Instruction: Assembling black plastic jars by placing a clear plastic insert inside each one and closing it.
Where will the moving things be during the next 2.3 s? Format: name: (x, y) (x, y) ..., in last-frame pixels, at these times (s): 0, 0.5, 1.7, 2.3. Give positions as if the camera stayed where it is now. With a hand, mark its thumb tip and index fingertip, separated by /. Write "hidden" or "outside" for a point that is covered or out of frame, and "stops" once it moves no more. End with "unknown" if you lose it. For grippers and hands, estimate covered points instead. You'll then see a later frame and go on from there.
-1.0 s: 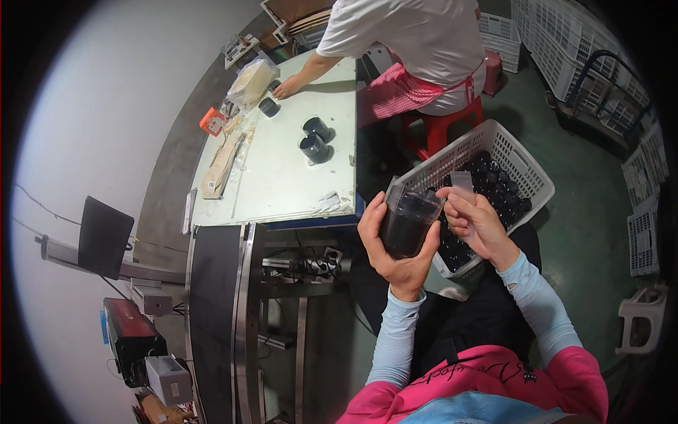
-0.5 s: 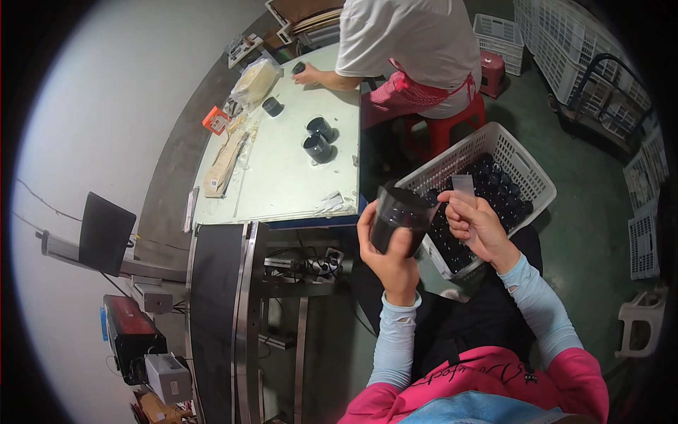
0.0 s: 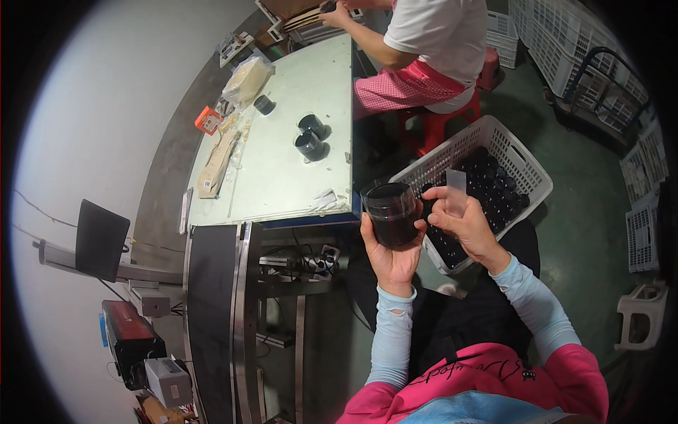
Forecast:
black jar with clear plastic casing: (392, 214) (399, 206) (315, 167) (315, 167)
small translucent plastic strip: (456, 190) (433, 192) (502, 205) (480, 210)
left hand: (361, 215)/(389, 191) (397, 224)/(402, 193) (320, 189)/(296, 191) (337, 207)/(316, 200)
right hand: (430, 217)/(426, 194) (418, 227)/(417, 190) (487, 212)/(485, 210) (483, 213)/(487, 209)

